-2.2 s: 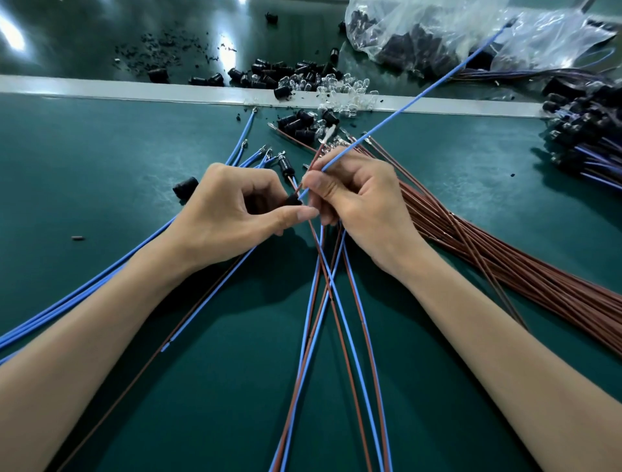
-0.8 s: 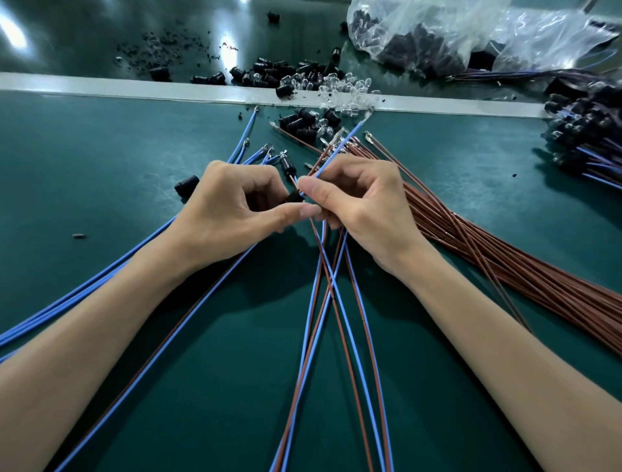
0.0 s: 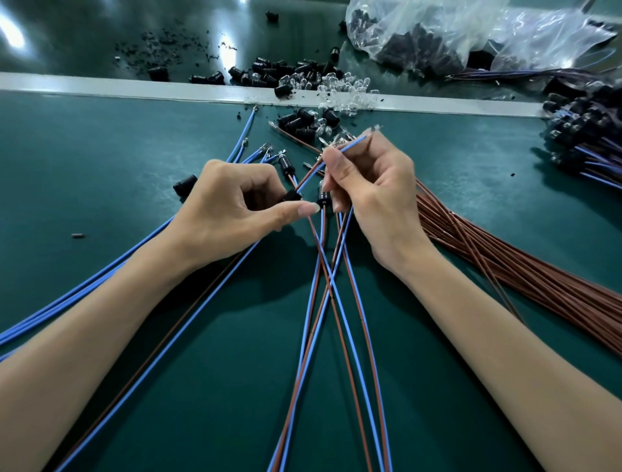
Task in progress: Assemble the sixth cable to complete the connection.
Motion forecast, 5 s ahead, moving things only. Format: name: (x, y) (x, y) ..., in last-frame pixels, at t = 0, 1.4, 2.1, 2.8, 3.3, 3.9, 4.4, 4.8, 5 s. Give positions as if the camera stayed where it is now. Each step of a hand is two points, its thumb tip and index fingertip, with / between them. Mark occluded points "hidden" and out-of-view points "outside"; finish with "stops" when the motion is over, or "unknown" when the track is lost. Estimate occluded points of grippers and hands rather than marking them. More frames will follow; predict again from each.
blue wire with metal terminal: (208, 298) (183, 297) (176, 306) (179, 300) (187, 289) (188, 286) stops
brown wire with metal terminal: (194, 306) (168, 305) (161, 314) (165, 306) (172, 295) (174, 291) (184, 291) (179, 294) (180, 295)
black connector housing: (291, 197) (260, 201) (259, 201) (251, 195) (245, 191) (245, 193) (248, 195) stops
left hand: (315, 204)/(282, 213) (292, 199)/(295, 212) (299, 182)/(290, 210) (283, 163)/(282, 186) (289, 172)/(281, 182) (290, 178)/(283, 188) (295, 181)/(290, 190) stops
right hand: (325, 148)/(336, 163) (341, 135)/(324, 126) (320, 96)/(324, 97) (308, 173)/(301, 149) (303, 181)/(301, 175) (316, 172)/(304, 159) (304, 183)/(303, 178) (309, 179)/(305, 159) (309, 179)/(307, 162)

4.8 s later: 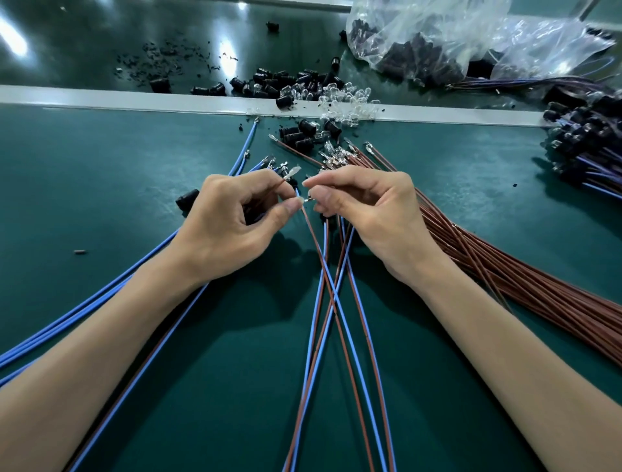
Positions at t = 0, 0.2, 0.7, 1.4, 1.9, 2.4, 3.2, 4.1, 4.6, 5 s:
blue wire with metal terminal: (193, 305) (194, 304) (193, 306) (192, 307) (191, 305) (191, 304) (194, 305) (197, 310) (200, 319) (191, 332)
brown wire with metal terminal: (182, 312) (182, 313) (181, 314) (180, 316) (179, 314) (182, 312) (180, 313) (188, 312) (183, 322) (164, 339)
black connector housing: (251, 212) (251, 212) (250, 212) (252, 214) (250, 209) (249, 209) (247, 209) (236, 248) (237, 253) (239, 258)
left hand: (298, 199)/(292, 207) (298, 199)/(292, 208) (297, 198)/(290, 206) (300, 200)/(293, 207) (298, 196)/(292, 211) (296, 196)/(290, 213) (294, 190)/(286, 208) (278, 163)/(282, 172) (295, 191)/(298, 214) (294, 193)/(296, 218)
right hand: (312, 193)/(308, 175) (312, 194)/(310, 178) (308, 197)/(309, 180) (308, 202)/(307, 186) (303, 203)/(300, 182) (302, 204)/(300, 186) (299, 204)/(298, 193) (300, 208)/(304, 196) (303, 207)/(302, 194) (298, 204)/(303, 192)

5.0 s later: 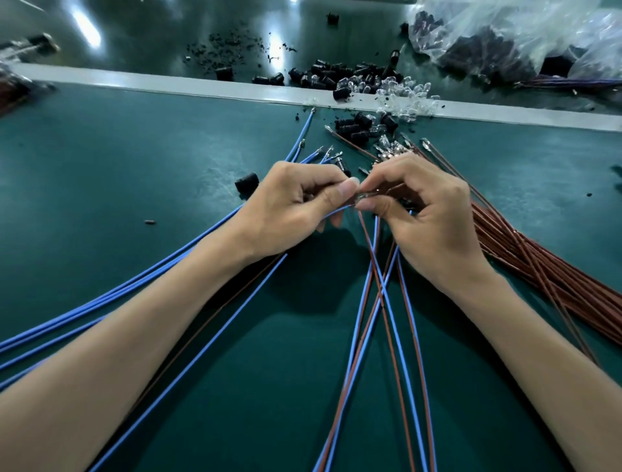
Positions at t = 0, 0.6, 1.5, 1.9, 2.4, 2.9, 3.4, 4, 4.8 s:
blue wire with metal terminal: (243, 307) (244, 304) (234, 309) (242, 304) (237, 297) (238, 293) (236, 292) (231, 285) (208, 294)
brown wire with metal terminal: (220, 309) (221, 303) (219, 286) (220, 287) (219, 291) (235, 270) (229, 277) (208, 286) (186, 294)
black connector housing: (291, 242) (292, 248) (288, 254) (289, 252) (287, 251) (284, 249) (285, 244) (317, 199) (341, 197)
small clear bulb: (362, 197) (364, 198) (360, 204) (364, 200) (365, 201) (360, 204) (361, 198) (383, 170) (379, 185)
left hand: (353, 183)/(353, 209) (356, 190)/(352, 216) (356, 197)/(342, 227) (357, 197)/(351, 224) (362, 196)/(358, 210) (359, 207)/(346, 222) (357, 202)/(353, 214) (331, 217)/(290, 219) (346, 186)/(299, 225)
right hand: (354, 195)/(360, 184) (362, 194)/(363, 180) (357, 197)/(360, 183) (357, 194)/(359, 185) (360, 194)/(363, 182) (352, 201)/(355, 184) (357, 191)/(358, 184) (386, 168)/(384, 173) (374, 182)/(372, 186)

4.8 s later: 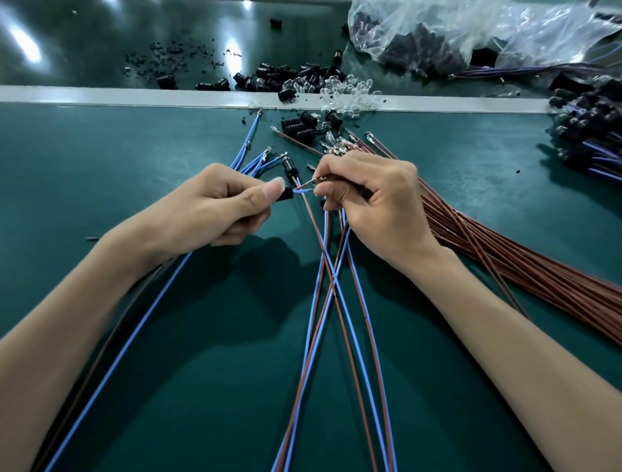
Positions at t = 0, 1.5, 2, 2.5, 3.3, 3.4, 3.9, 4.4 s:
blue wire with metal terminal: (155, 304) (182, 302) (183, 299) (181, 303) (180, 306) (180, 305) (165, 302) (216, 321)
brown wire with metal terminal: (130, 307) (151, 304) (155, 301) (156, 304) (153, 307) (154, 307) (155, 304) (180, 314)
black connector housing: (283, 194) (296, 201) (300, 194) (296, 205) (303, 204) (307, 205) (317, 201) (325, 184)
small clear bulb: (322, 179) (314, 189) (318, 183) (314, 196) (322, 197) (324, 200) hidden hidden
left hand: (286, 182)/(246, 225) (296, 200)/(300, 217) (296, 192)/(296, 218) (301, 213)/(293, 217) (299, 202)/(301, 226) (298, 200)/(295, 229) (295, 200)/(289, 229) (304, 203)/(292, 235)
right hand: (317, 177)/(315, 181) (313, 181)/(314, 186) (318, 176)/(321, 180) (309, 194)/(313, 198) (303, 207)/(295, 195) (293, 219)/(289, 193) (296, 208)/(310, 203) (313, 191)/(310, 187)

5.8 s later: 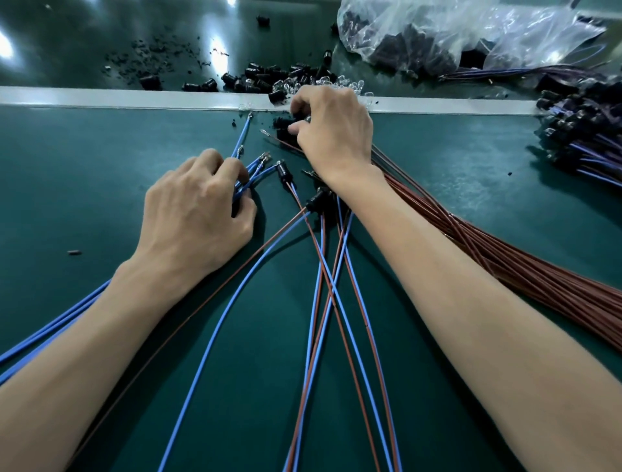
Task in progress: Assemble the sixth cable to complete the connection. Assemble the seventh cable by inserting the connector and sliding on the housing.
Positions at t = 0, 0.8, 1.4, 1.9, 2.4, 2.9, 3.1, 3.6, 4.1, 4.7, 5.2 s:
black connector housing: hidden (243, 167) (247, 171) (275, 171) (161, 109) (235, 131) (296, 190) (278, 179) (296, 195) (274, 172) (257, 170)
brown wire with metal terminal: hidden hidden hidden (425, 211) (403, 201) (313, 136) (297, 118) (347, 178) (335, 160) (426, 129) (427, 132)
left hand: (245, 186)/(238, 172) (247, 168)/(243, 160) (251, 171)/(249, 162) (279, 173)/(294, 147) (166, 105)/(172, 85) (239, 133)/(250, 111) (300, 193)/(322, 178) (280, 186)/(312, 182) (296, 208)/(322, 208) (286, 178)/(290, 160) (276, 171)/(263, 157)
right hand: (293, 114)/(294, 100) (345, 168)/(360, 168) (369, 165)/(379, 158) (310, 173)/(301, 170) (291, 175)/(301, 174) (331, 147)/(322, 140) (321, 138)/(308, 143) (370, 116)/(358, 121) (348, 118)/(316, 128) (329, 144)/(328, 149) (303, 166)/(320, 151)

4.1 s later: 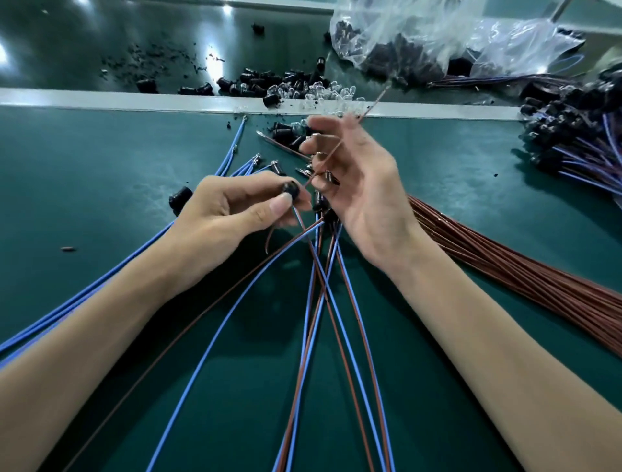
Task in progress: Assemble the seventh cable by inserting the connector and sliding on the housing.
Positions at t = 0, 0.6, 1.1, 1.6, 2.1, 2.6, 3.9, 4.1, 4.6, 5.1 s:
black connector housing: (290, 191) (268, 169) (252, 167) (270, 173) (275, 178) (280, 178) (289, 181) (289, 183) (288, 185) (288, 190)
brown wire with metal terminal: (328, 159) (413, 128) (415, 131) (413, 140) (406, 138) (406, 140) (411, 136) (406, 136) (405, 143) (401, 141)
left hand: (289, 203)/(314, 203) (280, 175)/(284, 158) (270, 168)/(258, 155) (282, 182)/(276, 164) (281, 178)/(281, 170) (284, 182)/(284, 176) (293, 190)/(292, 181) (293, 191)/(291, 182) (298, 193)/(293, 184) (292, 195)/(297, 187)
right hand: (340, 118)/(309, 128) (321, 143)/(321, 147) (297, 164)/(312, 149) (295, 158)/(305, 151) (291, 163)/(301, 156) (296, 160)/(305, 155) (287, 152)/(302, 164) (279, 159)/(296, 172) (281, 164)/(295, 176) (289, 167)/(297, 173)

